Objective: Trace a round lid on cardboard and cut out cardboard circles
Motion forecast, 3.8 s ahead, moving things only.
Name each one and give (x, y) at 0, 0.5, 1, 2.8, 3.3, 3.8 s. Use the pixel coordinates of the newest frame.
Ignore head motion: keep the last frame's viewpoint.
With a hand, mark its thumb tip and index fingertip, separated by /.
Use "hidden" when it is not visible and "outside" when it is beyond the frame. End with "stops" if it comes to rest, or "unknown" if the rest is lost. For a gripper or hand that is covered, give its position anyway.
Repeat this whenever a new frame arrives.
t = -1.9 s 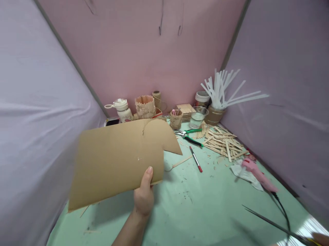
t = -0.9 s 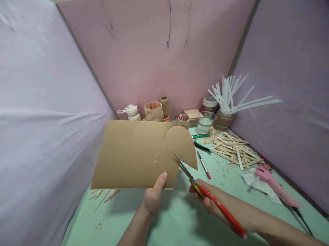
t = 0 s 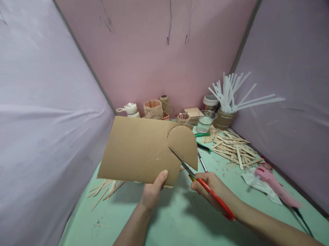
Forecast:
large brown cardboard sheet: (141, 150) (144, 151) (144, 152) (144, 152) (152, 154) (153, 156)
left hand: (165, 169)/(165, 164) (167, 168)/(164, 161) (169, 169)/(166, 162) (172, 173)/(168, 168) (172, 171)/(172, 166) (175, 172)/(172, 166)
right hand: (185, 185)/(203, 191) (187, 178)/(193, 194) (185, 177)/(198, 192) (203, 184)/(186, 191) (199, 180)/(191, 190) (190, 171)/(199, 194)

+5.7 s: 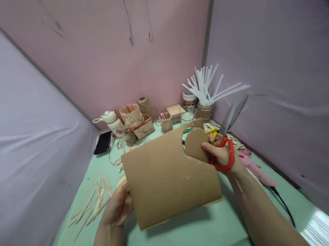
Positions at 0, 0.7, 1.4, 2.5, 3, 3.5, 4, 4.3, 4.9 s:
large brown cardboard sheet: (167, 178) (126, 159) (117, 157) (136, 154) (142, 158) (146, 161) (143, 159) (141, 159) (147, 162)
red and yellow handled scissors: (224, 137) (207, 142) (174, 184) (175, 188) (176, 187) (172, 188) (170, 183) (167, 184) (172, 183)
rounded teardrop cardboard piece: (197, 144) (186, 152) (166, 178) stops
left hand: (120, 191)/(140, 177) (114, 169)/(114, 161) (100, 175)/(100, 166) (126, 174)/(126, 164) (140, 177)/(137, 163) (141, 178)/(140, 164) (139, 173)/(139, 167) (136, 174)/(136, 166) (142, 178)/(142, 165)
right hand: (202, 143)/(212, 142) (190, 147)/(199, 150) (170, 201)/(173, 194) (164, 194)/(180, 198) (164, 189)/(181, 197) (166, 190)/(175, 206) (164, 194)/(171, 201) (162, 189)/(168, 197) (163, 185)/(172, 205)

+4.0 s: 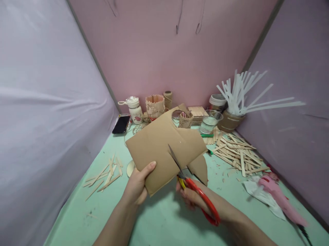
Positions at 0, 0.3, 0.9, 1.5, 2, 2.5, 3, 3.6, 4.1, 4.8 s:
large brown cardboard sheet: (160, 149) (159, 148) (164, 152) (166, 154) (153, 145) (153, 149) (169, 131) (134, 131) (152, 137) (154, 137)
red and yellow handled scissors: (185, 179) (181, 178) (185, 180) (187, 187) (178, 188) (238, 166) (225, 150) (190, 170) (187, 180) (189, 182)
left hand: (156, 160)/(154, 155) (153, 160)/(151, 153) (159, 165)/(157, 154) (160, 166)/(158, 155) (138, 154)/(134, 148) (130, 161)/(136, 150) (121, 165)/(150, 148) (137, 147)/(134, 139) (151, 161)/(151, 148) (153, 162)/(153, 150)
right hand: (180, 187)/(182, 196) (178, 182)/(179, 191) (177, 179)/(181, 201) (177, 182)/(187, 211) (168, 204)/(184, 210) (212, 167)/(222, 172) (198, 154)/(209, 159) (185, 182)/(184, 175) (186, 196)/(181, 190) (177, 185)/(196, 192)

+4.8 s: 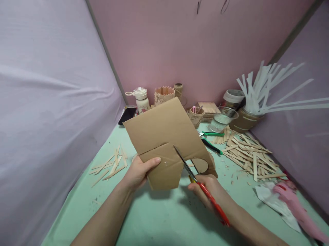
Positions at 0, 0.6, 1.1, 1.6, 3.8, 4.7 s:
large brown cardboard sheet: (162, 131) (168, 139) (165, 137) (175, 142) (153, 140) (172, 170)
red and yellow handled scissors: (196, 181) (193, 183) (194, 186) (199, 185) (247, 245) (219, 198)
pentagon cardboard piece: hidden hidden (163, 178) (171, 186) (148, 184) (154, 207)
left hand: (161, 158)/(160, 145) (165, 159)/(163, 145) (161, 159)/(163, 150) (171, 165)/(173, 157) (135, 171)/(135, 162) (146, 185)/(150, 181)
right hand: (184, 183)/(203, 193) (184, 189)/(193, 196) (181, 188)/(197, 197) (184, 185)/(193, 198) (225, 224)/outside (220, 194)/(214, 217)

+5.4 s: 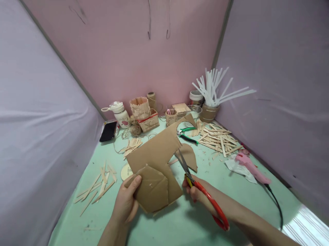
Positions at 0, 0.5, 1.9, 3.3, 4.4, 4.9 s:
large brown cardboard sheet: (157, 161) (154, 166) (174, 167) (188, 224) (167, 205) (154, 166)
red and yellow handled scissors: (191, 180) (182, 184) (200, 167) (202, 198) (196, 152) (196, 165)
pentagon cardboard piece: (151, 189) (155, 198) (153, 199) hidden hidden (151, 194)
notched cardboard scrap: hidden hidden (196, 130) (197, 165) (188, 162) hidden
left hand: (142, 174)/(145, 172) (148, 181)/(151, 179) (152, 179)/(156, 182) (173, 173)/(173, 183) (159, 168)/(157, 175) (141, 156)/(140, 159)
right hand: (189, 186)/(185, 192) (174, 193)/(162, 191) (191, 163)/(200, 181) (193, 202)/(208, 212) (190, 165)/(196, 160) unknown

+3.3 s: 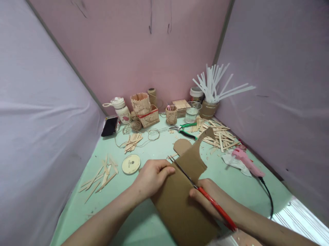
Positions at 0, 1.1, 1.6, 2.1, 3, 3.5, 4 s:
large brown cardboard sheet: (182, 205) (165, 193) (153, 158) (152, 152) (127, 141) (160, 178) (165, 173)
red and yellow handled scissors: (198, 188) (194, 147) (193, 159) (193, 176) (161, 160) (190, 136) (181, 146)
pentagon cardboard piece: hidden hidden (150, 184) (150, 184) (153, 186) (174, 147) (164, 155)
notched cardboard scrap: (194, 157) (187, 156) hidden hidden hidden hidden hidden
left hand: (172, 165)/(171, 174) (158, 161)/(156, 168) (141, 149)/(140, 153) (143, 144)/(141, 145) (116, 143)/(115, 144) (151, 165)/(153, 164) (162, 158)/(165, 157)
right hand: (190, 191)/(203, 200) (188, 159)/(194, 154) unknown

